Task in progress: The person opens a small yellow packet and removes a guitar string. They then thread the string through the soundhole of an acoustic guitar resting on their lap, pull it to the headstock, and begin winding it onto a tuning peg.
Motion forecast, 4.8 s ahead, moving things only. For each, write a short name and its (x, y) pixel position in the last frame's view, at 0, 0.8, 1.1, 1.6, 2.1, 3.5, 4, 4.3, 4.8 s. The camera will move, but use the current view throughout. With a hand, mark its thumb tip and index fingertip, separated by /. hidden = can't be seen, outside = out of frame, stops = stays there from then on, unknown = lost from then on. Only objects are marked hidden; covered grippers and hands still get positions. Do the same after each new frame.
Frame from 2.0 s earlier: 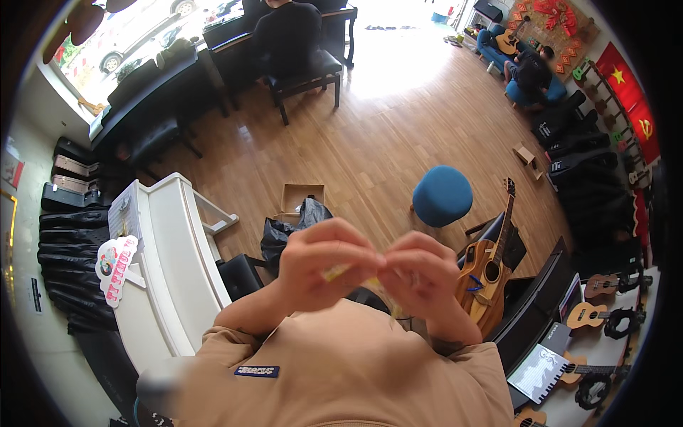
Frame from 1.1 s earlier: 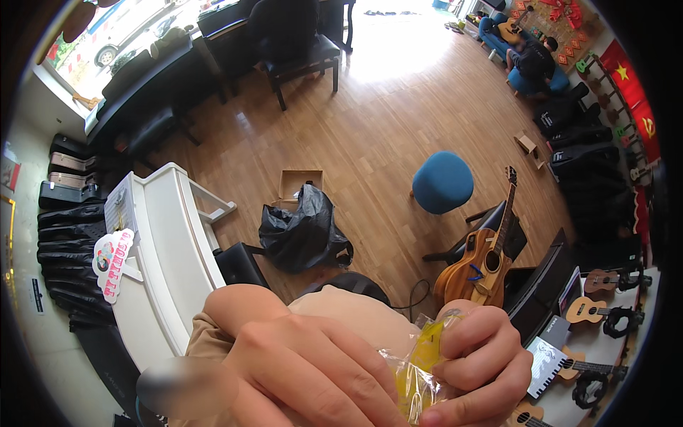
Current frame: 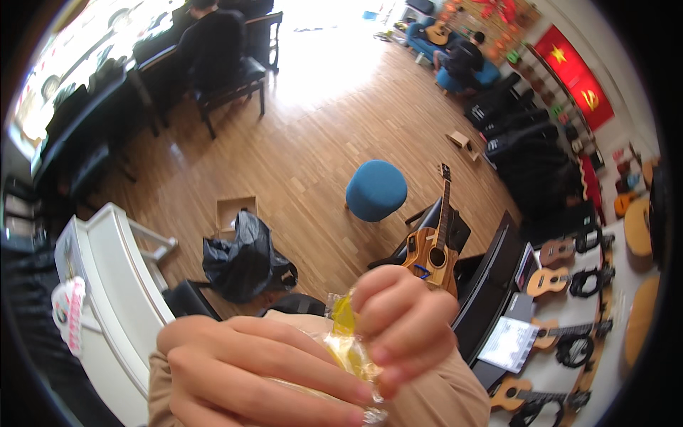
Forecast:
clear and yellow string packet: (352, 361) (333, 268) (340, 287) (315, 285) (299, 284) (302, 271) (311, 266) (305, 280) (309, 272)
clear and yellow string packet: (343, 315) (368, 327) (367, 324) (352, 316) (335, 314) (342, 306) (345, 297) (352, 304) (353, 302)
left hand: outside (355, 276)/(348, 260) (341, 270)/(347, 267) (316, 287)/(308, 285) (304, 278)/(304, 269) (293, 262)/(283, 250) (293, 264)/(293, 247) (294, 268)/(303, 257) (288, 257)/(293, 252)
right hand: (367, 392)/(375, 373) (343, 274)/(343, 271) (342, 273)/(344, 268) (323, 262)/(319, 260) (304, 268)/(309, 262) (314, 259)/(315, 256) (328, 240)/(327, 243) (317, 255)/(317, 259) (330, 244)/(327, 251)

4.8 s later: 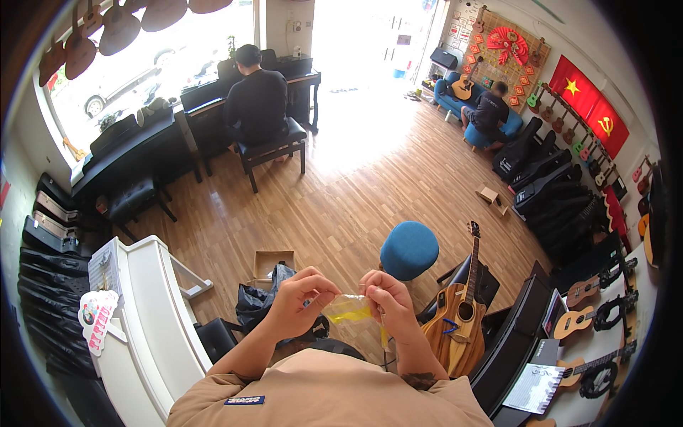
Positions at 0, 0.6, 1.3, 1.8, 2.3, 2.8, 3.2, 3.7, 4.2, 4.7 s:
clear and yellow string packet: (349, 310) (347, 324) (343, 317) (349, 295) (342, 276) (307, 278) (180, 300) (154, 372) (132, 392) (143, 395)
clear and yellow string packet: (384, 336) (385, 335) (381, 318) (375, 321) (365, 328) (353, 325) (328, 336) (287, 331) (292, 331) (300, 331)
coiled guitar string: hidden (381, 276) (397, 260) (395, 270) (389, 275) (371, 275) hidden hidden hidden hidden
left hand: (332, 296)/(337, 292) (336, 301)/(340, 301) (329, 301)/(341, 305) (339, 292)/(340, 279) (331, 289)/(328, 270) (292, 288)/(288, 271) (187, 307)/(180, 300) (163, 381)/(160, 381) (139, 402)/(136, 399) (143, 399)/(138, 395)
right hand: (369, 287)/(366, 293) (370, 280)/(365, 291) (409, 261)/(395, 271) (381, 271)/(375, 282) (348, 286)/(346, 285) (333, 284)/(331, 286) (324, 319)/(310, 316) (286, 311)/(281, 309) (294, 312)/(289, 310) (306, 313)/(300, 311)

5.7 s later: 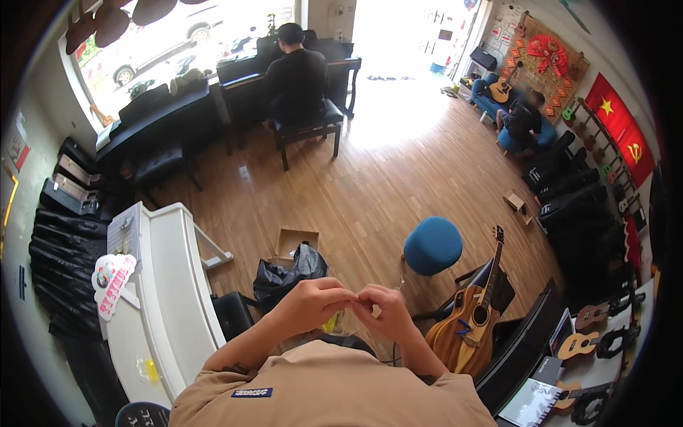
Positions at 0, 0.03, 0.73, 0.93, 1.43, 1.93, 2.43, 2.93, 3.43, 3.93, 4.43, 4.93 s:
clear and yellow string packet: (332, 322) (335, 324) (362, 309) (370, 305) (391, 399) (399, 415) (405, 343) (406, 287) (375, 267) (312, 275) (286, 263) (297, 256)
coiled guitar string: (397, 286) (399, 289) (427, 320) (441, 334) (490, 386) (510, 399) (497, 382) hidden hidden hidden hidden hidden
left hand: (352, 306)/(357, 297) (354, 307)/(359, 299) (380, 292)/(383, 290) (387, 290)/(383, 284) (410, 423)/(400, 426) outside outside (425, 270)/(430, 267) (380, 250)/(381, 247) (311, 250)/(316, 248) (262, 243)/(277, 232) (287, 246)/(282, 230)
right hand: (356, 302)/(358, 301) (359, 303)/(362, 302) (387, 295)/(387, 298) (390, 288)/(389, 293) outside outside outside (466, 263)/(450, 269) (428, 243)/(420, 254) (338, 255)/(339, 245) (315, 240)/(315, 242) (338, 236)/(340, 251)

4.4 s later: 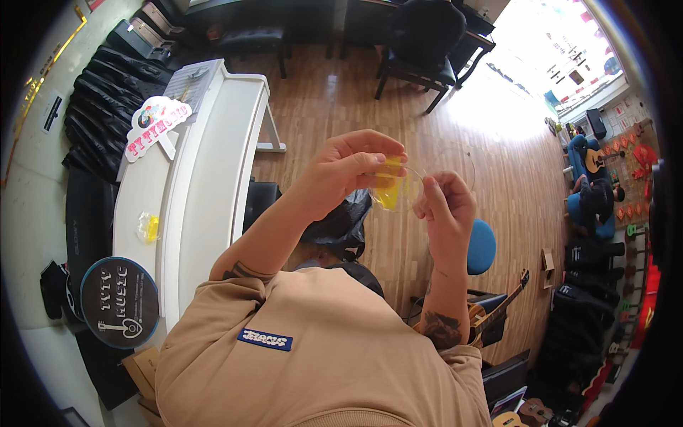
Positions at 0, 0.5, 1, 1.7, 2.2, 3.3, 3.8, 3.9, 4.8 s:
clear and yellow string packet: (388, 186) (406, 185) (416, 164) (400, 174) (350, 179) (257, 189) (272, 195) (275, 196) (277, 198)
left hand: (380, 152)/(399, 149) (402, 169)/(404, 150) (404, 148)/(400, 132) (401, 163)/(399, 144) (207, 192)/(192, 188) (159, 389)/(155, 389) (153, 388)/(151, 390) (151, 385)/(150, 388) (156, 379)/(156, 386)
right hand: (428, 181)/(425, 182) (450, 191)/(443, 206) (463, 190)/(456, 203) (422, 190)/(415, 189) (370, 183)/(367, 187) (273, 184)/(273, 189) (287, 191)/(287, 196) (290, 192)/(292, 198) (292, 192)/(295, 200)

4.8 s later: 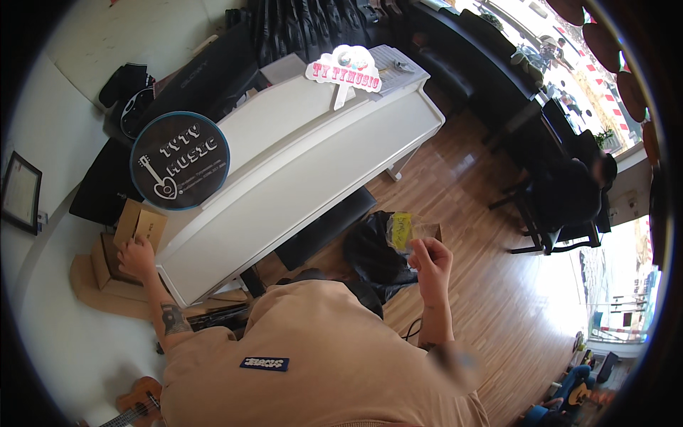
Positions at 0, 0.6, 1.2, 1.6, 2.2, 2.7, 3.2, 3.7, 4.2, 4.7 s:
clear and yellow string packet: (403, 232) (429, 216) (453, 221) (483, 321) (439, 413) (449, 422) (485, 414) outside outside outside
coiled guitar string: hidden hidden hidden hidden (417, 426) outside outside hidden hidden hidden
left hand: (139, 238)/(132, 242) (136, 239)/(124, 240) (285, 176)/(275, 166) (467, 309)/(470, 308) (435, 395)/(438, 394) (441, 408)/(443, 409) (479, 402)/(481, 402) (471, 417)/(473, 417) outside outside
right hand: (417, 239)/(413, 246) (439, 231)/(430, 234) (453, 239)/(446, 240) (464, 330)/(460, 326) (423, 412)/(419, 408) (429, 422)/(427, 418) (471, 417)/(467, 414) (423, 415)/(414, 409) (415, 416)/(404, 411) (409, 420)/(400, 413)

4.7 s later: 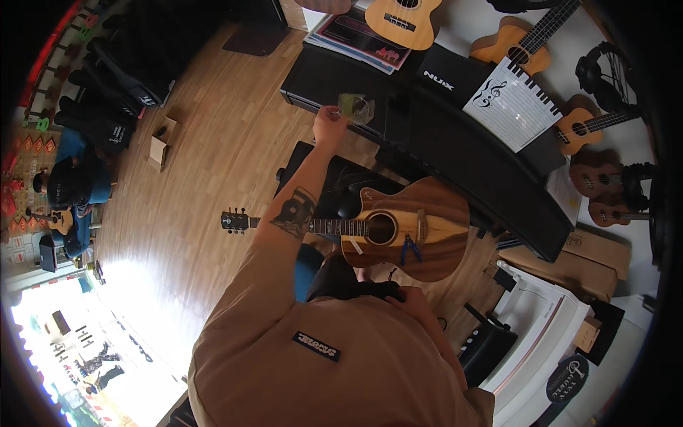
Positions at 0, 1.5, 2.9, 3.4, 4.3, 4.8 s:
clear and yellow string packet: (354, 108) (364, 86) hidden hidden hidden hidden
round blue stool: (307, 269) (295, 279) (297, 293) hidden hidden hidden
left hand: (346, 117)/(338, 111) (282, 291)/(264, 300) (306, 302)/(291, 280) (290, 279)/(286, 261) (269, 246)/(269, 237) (318, 220)/(324, 226)
right hand: (387, 300)/(399, 300) (397, 313)/(402, 298) (369, 313)/(374, 302) (333, 299)/(339, 294) (389, 259)/(383, 250) (441, 280)/(440, 268)

